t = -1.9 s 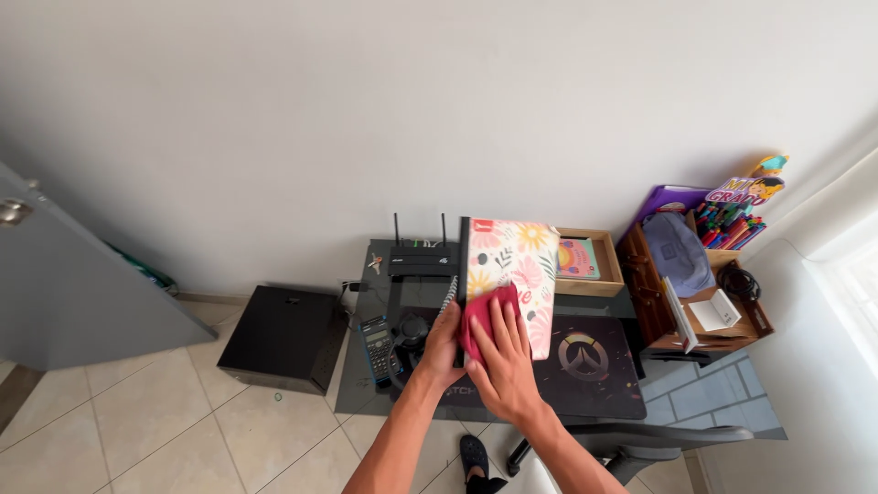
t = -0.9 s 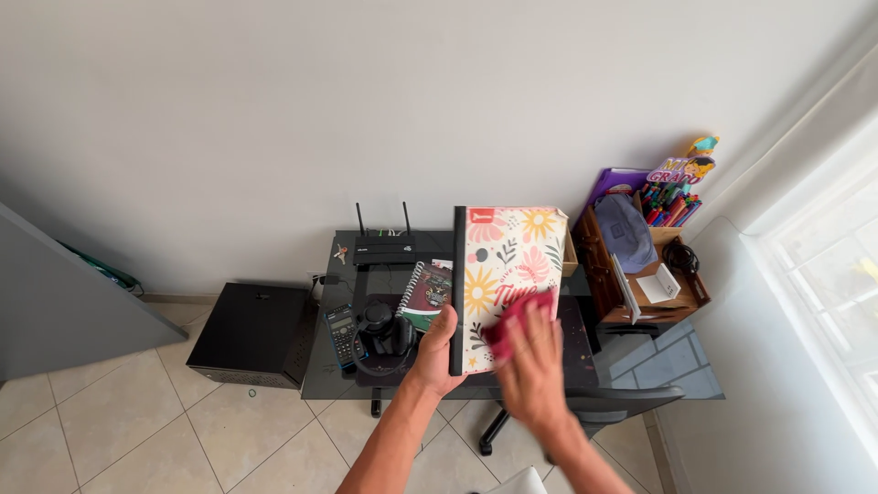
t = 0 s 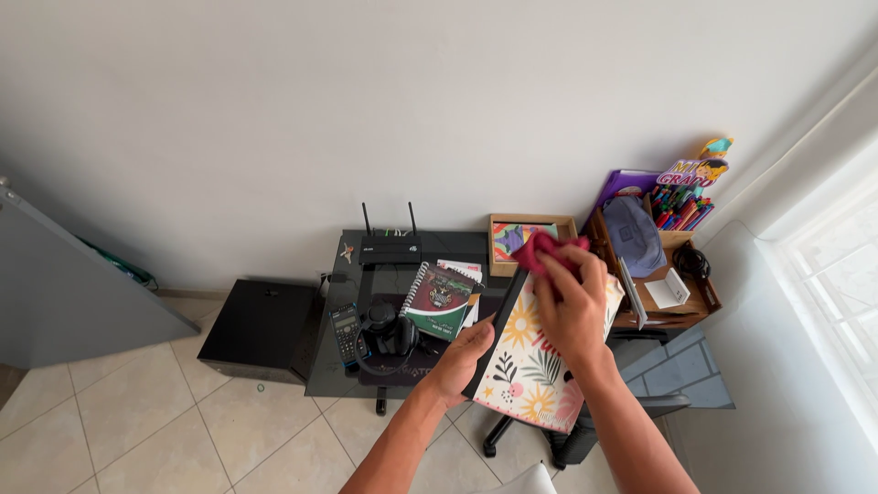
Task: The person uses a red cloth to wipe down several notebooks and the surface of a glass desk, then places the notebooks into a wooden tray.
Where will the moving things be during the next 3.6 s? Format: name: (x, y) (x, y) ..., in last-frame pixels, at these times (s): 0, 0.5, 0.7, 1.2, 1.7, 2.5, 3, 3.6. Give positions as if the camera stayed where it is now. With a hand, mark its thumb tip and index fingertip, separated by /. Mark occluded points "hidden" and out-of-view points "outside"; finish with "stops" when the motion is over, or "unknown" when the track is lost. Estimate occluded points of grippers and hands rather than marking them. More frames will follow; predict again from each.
floral notebook: (542, 343) (514, 290) (537, 318) (506, 306) (510, 293) (534, 293) (537, 319) (522, 314)
red cloth: (546, 251) (540, 302) (569, 254) (533, 302) (507, 328) (599, 314) (616, 292) (509, 344)
left hand: (493, 325)/(519, 305) (456, 301)/(501, 291) (487, 317)/(527, 305) (457, 308)/(500, 303) (462, 295)/(499, 289) (540, 345)/(538, 309) (481, 299)/(509, 300) (469, 301)/(498, 297)
right hand: (541, 271)/(542, 255) (514, 346)/(530, 304) (531, 300)/(558, 252) (512, 339)/(535, 290) (476, 371)/(487, 323) (565, 305)/(576, 290) (581, 298)/(611, 284) (488, 383)/(488, 351)

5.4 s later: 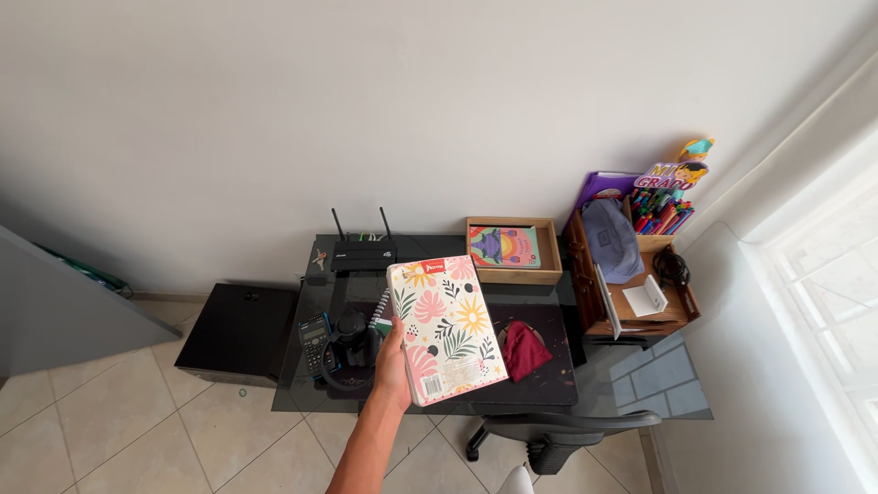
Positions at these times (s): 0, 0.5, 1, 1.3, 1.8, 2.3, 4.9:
floral notebook: (446, 329) (459, 330) (475, 324) (480, 300) (510, 246) (514, 247) (506, 248)
left hand: (397, 317)/(422, 312) (414, 316)/(431, 311) (436, 304)/(452, 303) (452, 283)/(468, 285) (512, 260)/(519, 248) (493, 283)/(496, 266) unknown

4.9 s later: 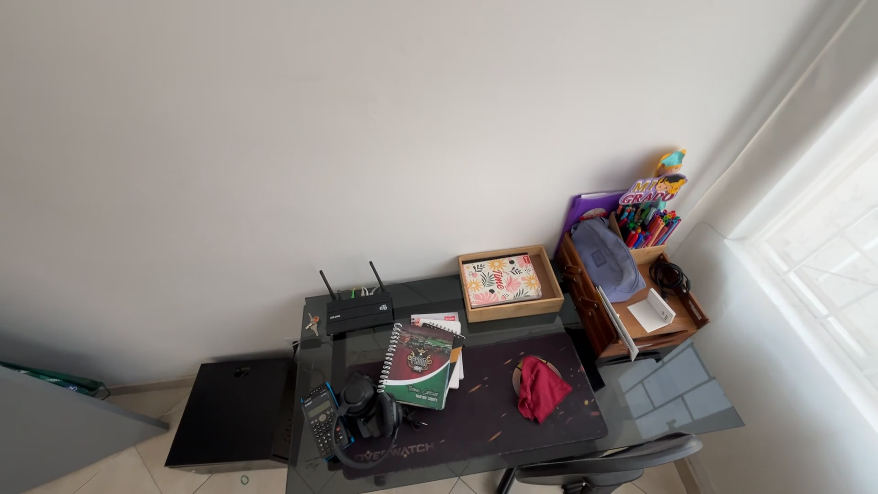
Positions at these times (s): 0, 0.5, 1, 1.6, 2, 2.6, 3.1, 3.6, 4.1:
red cloth: (540, 388) (540, 388) (540, 388) (542, 376) (527, 395) (494, 360) (493, 347) (449, 312) (458, 364)
maroon and green spiral notebook: (418, 364) (418, 364) (418, 364) (418, 364) (423, 364) (427, 359) (437, 343) (459, 351) (453, 404)

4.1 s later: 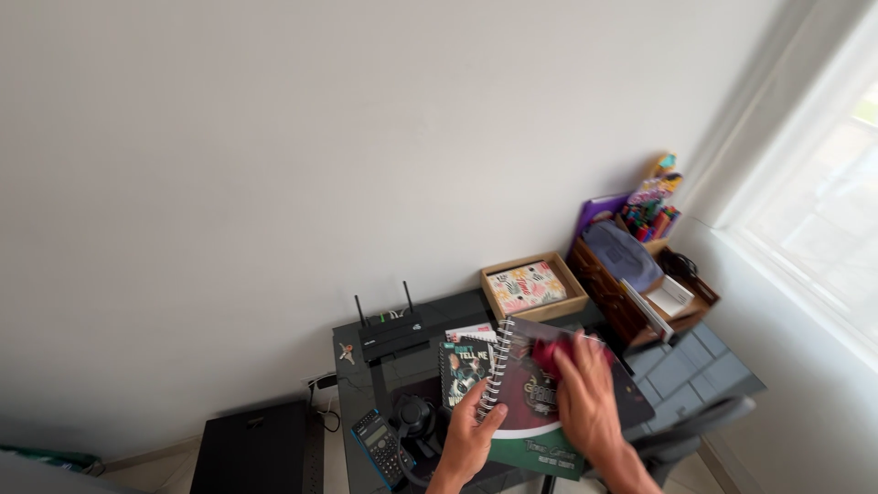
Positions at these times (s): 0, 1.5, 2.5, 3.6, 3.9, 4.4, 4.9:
red cloth: (560, 354) (579, 330) (553, 336) (579, 380) (610, 372) (639, 325) (597, 315)
maroon and green spiral notebook: (549, 398) (557, 386) (582, 375) (552, 342) (552, 368) (566, 376) (590, 376)
left hand: (502, 404)/(486, 378) (513, 392)/(502, 374) (534, 376)/(547, 369) (562, 403)/(559, 365) (529, 381)/(497, 345) (514, 375)/(528, 364) (539, 369)/(537, 399)
right hand: (568, 380)/(559, 351) (578, 355)/(577, 323) (538, 366)/(536, 331) (576, 348)/(569, 343) (610, 343)/(598, 331) (638, 340)/(648, 321) (584, 342)/(592, 314)

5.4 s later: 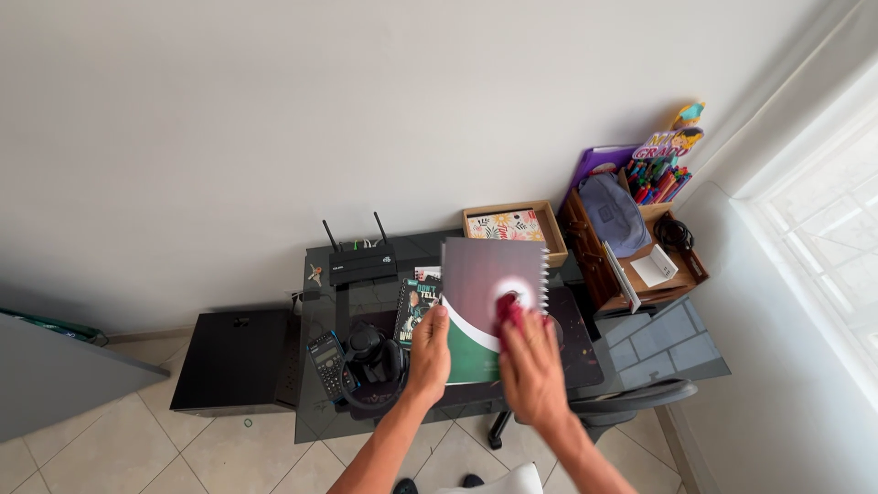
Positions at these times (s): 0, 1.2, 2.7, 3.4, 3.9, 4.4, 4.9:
red cloth: (516, 313) (508, 278) (523, 322) stops
maroon and green spiral notebook: (492, 310) (525, 299) (515, 227) (509, 233) (501, 230) stops
left hand: (438, 309)/(442, 336) (485, 294)/(495, 299) (502, 248)/(515, 236) (497, 265)/(508, 252) (489, 265)/(499, 253) (479, 261)/(487, 253) (447, 377)/(446, 374)
right hand: (506, 354)/(506, 323) (495, 298)/(494, 273) (528, 239)/(544, 232) (534, 248)/(551, 247) (524, 240)/(538, 241) (509, 284)/(509, 290) (511, 367)/(511, 369)

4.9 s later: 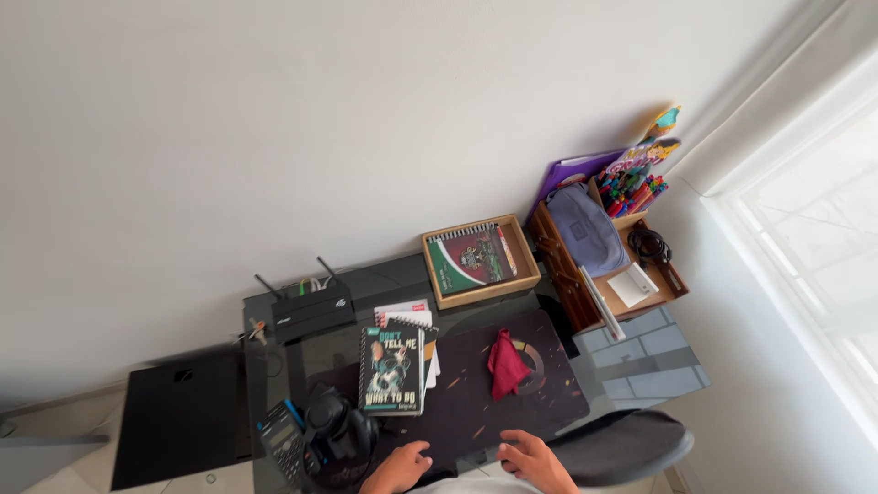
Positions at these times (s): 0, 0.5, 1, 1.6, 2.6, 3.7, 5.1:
red cloth: (506, 365) (506, 365) (506, 365) (504, 360) (483, 367) (540, 453) outside
black illustrated spiral notebook: (392, 369) (392, 369) (392, 369) (392, 370) (400, 368) (517, 451) outside
left hand: (428, 457)/(427, 446) outside outside (382, 405)/(381, 400) (377, 373)/(367, 369) (496, 487)/(510, 445) outside/(496, 491)
right hand: (500, 444)/(499, 437) outside outside (501, 378)/(513, 367) (483, 383)/(495, 376) (526, 485)/(527, 468) outside

